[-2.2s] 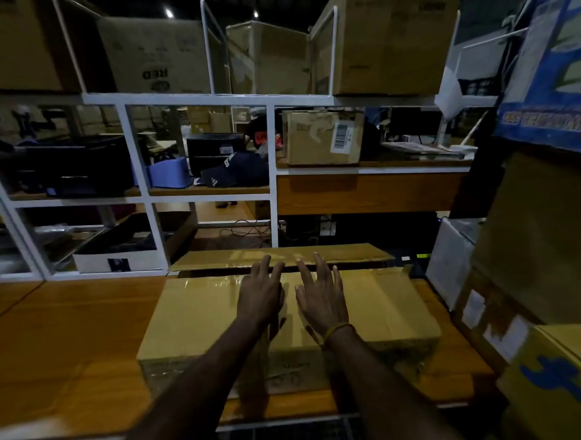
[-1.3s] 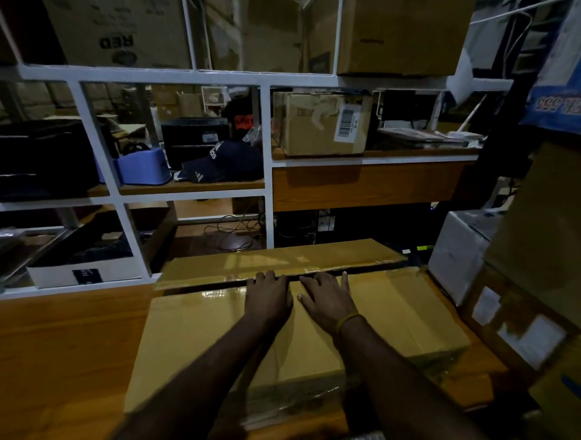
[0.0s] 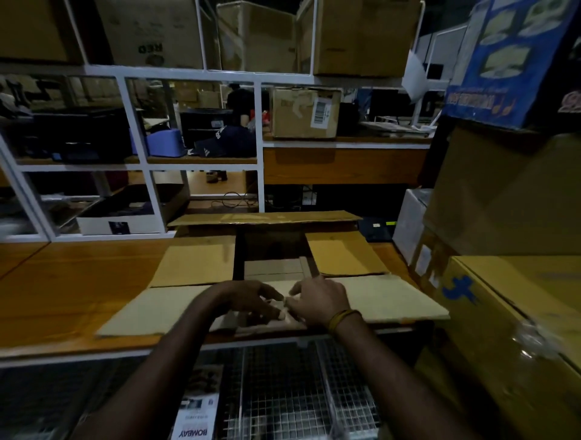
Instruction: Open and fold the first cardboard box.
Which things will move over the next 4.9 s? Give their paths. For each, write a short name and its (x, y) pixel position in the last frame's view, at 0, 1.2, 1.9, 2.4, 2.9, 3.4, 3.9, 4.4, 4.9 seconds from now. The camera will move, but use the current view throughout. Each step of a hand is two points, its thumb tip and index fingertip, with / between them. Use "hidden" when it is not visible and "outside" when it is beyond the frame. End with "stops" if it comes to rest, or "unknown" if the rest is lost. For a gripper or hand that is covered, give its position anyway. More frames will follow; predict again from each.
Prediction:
large brown cardboard box: (272, 272) (261, 294) (263, 308) (262, 280) (263, 264) (266, 278) (266, 276) (270, 288) (266, 292)
left hand: (279, 314)/(280, 295) (234, 348)/(233, 326) (251, 304)/(243, 273) (255, 246)/(249, 211) (254, 229)/(255, 201) (252, 250)/(253, 229) (247, 249)/(243, 226) (214, 314)/(209, 302) (191, 291)/(184, 271)
right hand: (286, 296)/(292, 289) (285, 325)/(283, 316) (277, 296)/(280, 268) (279, 252)/(286, 218) (282, 233)/(280, 207) (291, 245)/(288, 222) (277, 254)/(277, 230) (225, 284)/(224, 264) (190, 273)/(177, 240)

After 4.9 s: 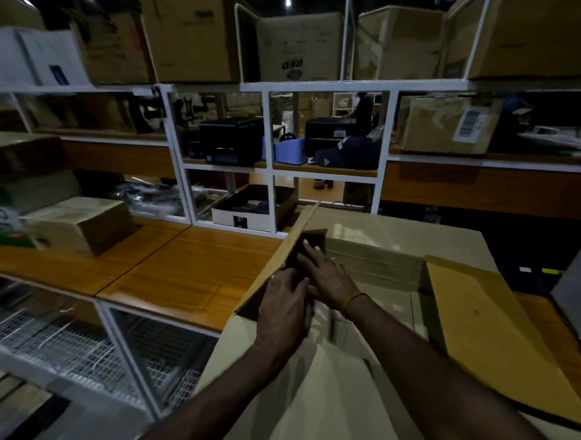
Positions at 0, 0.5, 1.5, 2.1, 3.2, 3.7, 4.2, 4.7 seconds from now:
large brown cardboard box: (381, 327) (354, 310) (334, 309) (298, 307) (322, 284) (342, 291) (341, 294) (326, 306)
left hand: (307, 307)/(303, 284) (261, 306)/(252, 282) (243, 301)/(238, 271) (229, 290)/(231, 265) (429, 318)/(463, 292) (468, 355)/(499, 344) (478, 355)/(491, 348) (426, 351)/(439, 333)
right hand: (303, 284)/(296, 249) (273, 289)/(256, 268) (251, 288)/(245, 266) (270, 307)/(272, 276) (459, 341)/(477, 308) (488, 370)/(505, 366) (489, 360)/(495, 365) (428, 357)/(439, 351)

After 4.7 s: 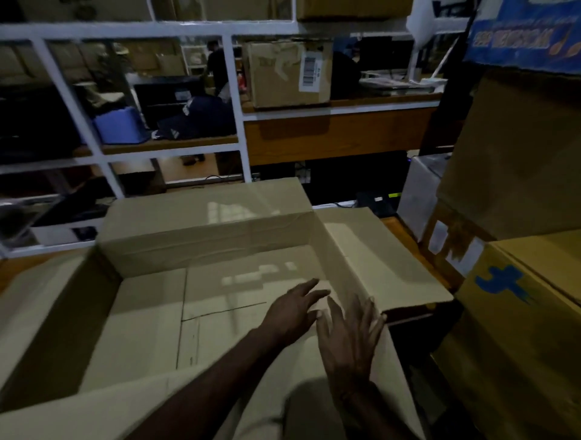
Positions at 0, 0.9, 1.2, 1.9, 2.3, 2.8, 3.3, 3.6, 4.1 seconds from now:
large brown cardboard box: (213, 308) (193, 338) (179, 351) (149, 426) (125, 431) (118, 405) outside outside outside
left hand: (319, 310)/(326, 288) (24, 422)/(43, 410) outside outside outside outside/(51, 401) outside outside outside
right hand: (321, 317)/(330, 304) (82, 424)/(103, 380) outside/(83, 407) outside outside outside outside outside outside

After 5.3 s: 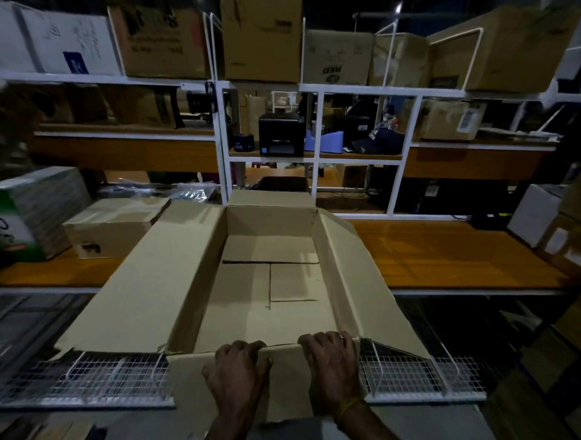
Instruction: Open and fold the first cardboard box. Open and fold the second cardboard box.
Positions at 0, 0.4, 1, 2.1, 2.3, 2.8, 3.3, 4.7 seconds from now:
large brown cardboard box: (268, 290) (262, 280) (261, 277) (266, 256) stops
left hand: (270, 349)/(262, 337) (263, 332)/(257, 320) (257, 345)/(253, 337) (259, 290)/(263, 276) (262, 280)/(266, 270) (291, 280)/(298, 263) (406, 283)/(416, 259) outside
right hand: (315, 374)/(301, 349) (301, 359)/(291, 333) (278, 353)/(280, 335) (299, 312)/(289, 280) (300, 306)/(290, 275) (314, 284)/(312, 267) (426, 297)/(433, 269) outside

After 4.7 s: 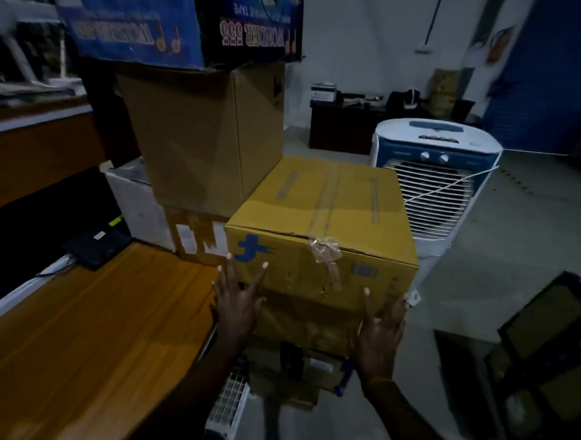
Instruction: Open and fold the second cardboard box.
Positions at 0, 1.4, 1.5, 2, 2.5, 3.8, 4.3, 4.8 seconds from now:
yellow cardboard box with blue logo: (325, 231) (374, 212) (386, 212) (259, 303) outside outside outside outside
left hand: (267, 304)/(261, 261) (281, 296)/(284, 274) (283, 298)/(284, 276) unknown
right hand: (353, 317)/(370, 288) (470, 296)/(498, 279) (507, 293)/(544, 279) (465, 303)/(516, 271) (51, 386)/(24, 359) (3, 380)/(44, 310) (30, 391)/(33, 360) outside

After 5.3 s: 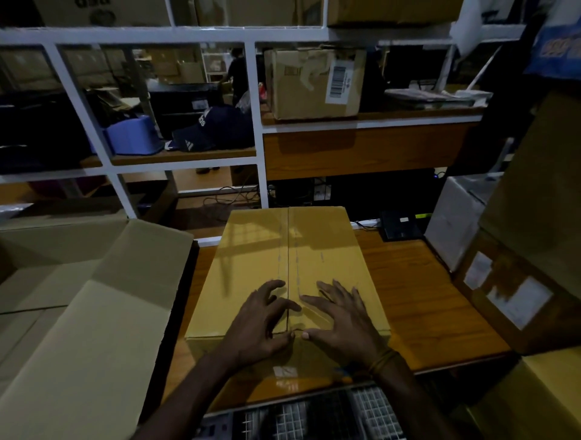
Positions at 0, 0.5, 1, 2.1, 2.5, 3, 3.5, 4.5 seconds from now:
yellow cardboard box with blue logo: (289, 290) (284, 286) (284, 288) (306, 294) (305, 290) (319, 281) (302, 281) (286, 282)
left hand: (297, 333)/(298, 305) (306, 306)/(307, 286) (359, 318)/(364, 271) (364, 315)/(370, 310) (362, 314)/(368, 307) (319, 349)/(324, 324) (263, 334)/(261, 311) (246, 327)/(218, 310)
right hand: (303, 330)/(301, 293) (324, 306)/(323, 292) (384, 334)/(375, 283) (389, 323)/(404, 308) (388, 319)/(397, 305) (355, 324)/(350, 315) (290, 325)/(287, 316) (280, 323)/(292, 300)

